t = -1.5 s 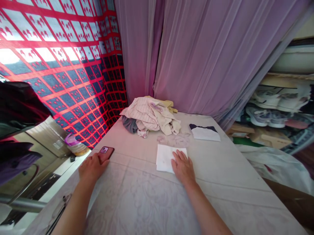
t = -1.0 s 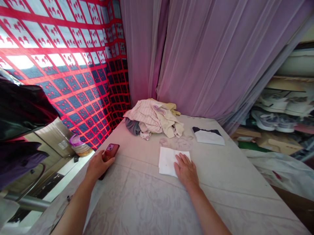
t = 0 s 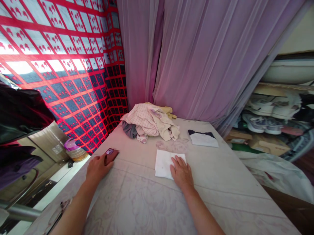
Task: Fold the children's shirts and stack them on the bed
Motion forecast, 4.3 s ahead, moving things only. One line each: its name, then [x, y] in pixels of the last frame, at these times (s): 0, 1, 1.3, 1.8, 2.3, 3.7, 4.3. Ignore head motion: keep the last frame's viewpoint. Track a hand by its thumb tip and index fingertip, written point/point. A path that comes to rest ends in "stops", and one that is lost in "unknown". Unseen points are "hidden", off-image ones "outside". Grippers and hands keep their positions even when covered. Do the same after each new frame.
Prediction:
left hand: [112, 161]/[106, 155] [166, 184]/[165, 167] [166, 183]/[166, 168] [165, 183]/[166, 169] [165, 184]/[165, 167] [173, 164]/[168, 153] [175, 167]/[171, 155]

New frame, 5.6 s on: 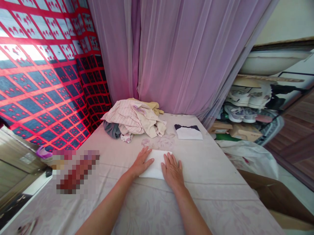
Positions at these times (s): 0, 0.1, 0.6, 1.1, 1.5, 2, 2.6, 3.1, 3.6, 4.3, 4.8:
left hand: [153, 160]/[151, 150] [149, 158]/[148, 150] [142, 161]/[143, 155] [142, 162]/[143, 155] [143, 161]/[143, 155] [140, 157]/[141, 157] [129, 153]/[130, 151] stops

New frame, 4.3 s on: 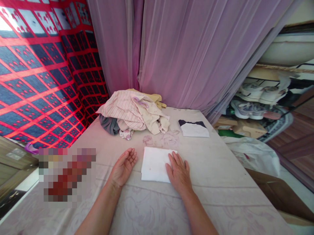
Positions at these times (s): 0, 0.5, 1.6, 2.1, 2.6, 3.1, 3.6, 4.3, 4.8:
right hand: [168, 164]/[168, 155] [168, 164]/[169, 155] [144, 157]/[145, 147] [141, 159]/[143, 149] [145, 160]/[148, 149] [151, 161]/[152, 152] [172, 165]/[171, 158] stops

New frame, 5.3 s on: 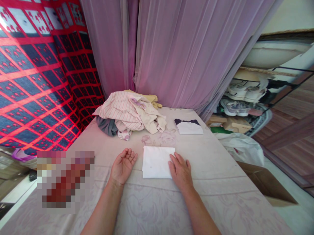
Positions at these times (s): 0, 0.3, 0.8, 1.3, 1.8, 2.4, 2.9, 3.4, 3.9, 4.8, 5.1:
folded white children's shirt: [160, 163] [160, 163] [160, 163] [160, 163] [158, 156] [160, 157] [162, 160] [163, 162] [164, 162] [171, 164] [172, 159]
left hand: [127, 153]/[127, 150] [127, 153]/[127, 149] [127, 152]/[127, 149] [127, 152]/[127, 149] [143, 164]/[142, 153] [146, 166]/[144, 158] [137, 154]/[133, 146] [147, 162]/[146, 154] [147, 159]/[147, 156] [159, 165]/[158, 164] [159, 157]/[155, 147]
right hand: [171, 162]/[169, 156] [171, 162]/[169, 156] [171, 162]/[170, 156] [156, 181]/[152, 166] [157, 167]/[152, 162] [158, 166]/[152, 159] [175, 155]/[172, 153] [174, 149]/[175, 148] [176, 150]/[176, 151] [183, 158]/[183, 148] [188, 157]/[180, 157]

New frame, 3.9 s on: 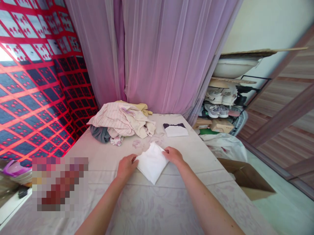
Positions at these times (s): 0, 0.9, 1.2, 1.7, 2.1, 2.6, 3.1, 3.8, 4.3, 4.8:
folded white children's shirt: [153, 163] [158, 164] [158, 159] [177, 121] [176, 126] [175, 129] [173, 129] [176, 129] stops
left hand: [137, 161]/[138, 159] [148, 166]/[147, 165] [147, 158]/[144, 150] [170, 126]/[167, 120] [168, 131]/[166, 125] [169, 133]/[168, 127] [174, 134]/[168, 126] [162, 146]/[160, 141] [161, 151]/[159, 143] [139, 174]/[137, 162]
right hand: [164, 152]/[164, 153] [169, 158]/[170, 149] [172, 156]/[167, 157] [187, 124]/[185, 121] [187, 128]/[184, 125] [186, 131]/[184, 129] [174, 127]/[175, 125] [171, 130]/[172, 127] [170, 161]/[168, 154] [174, 165]/[171, 162]

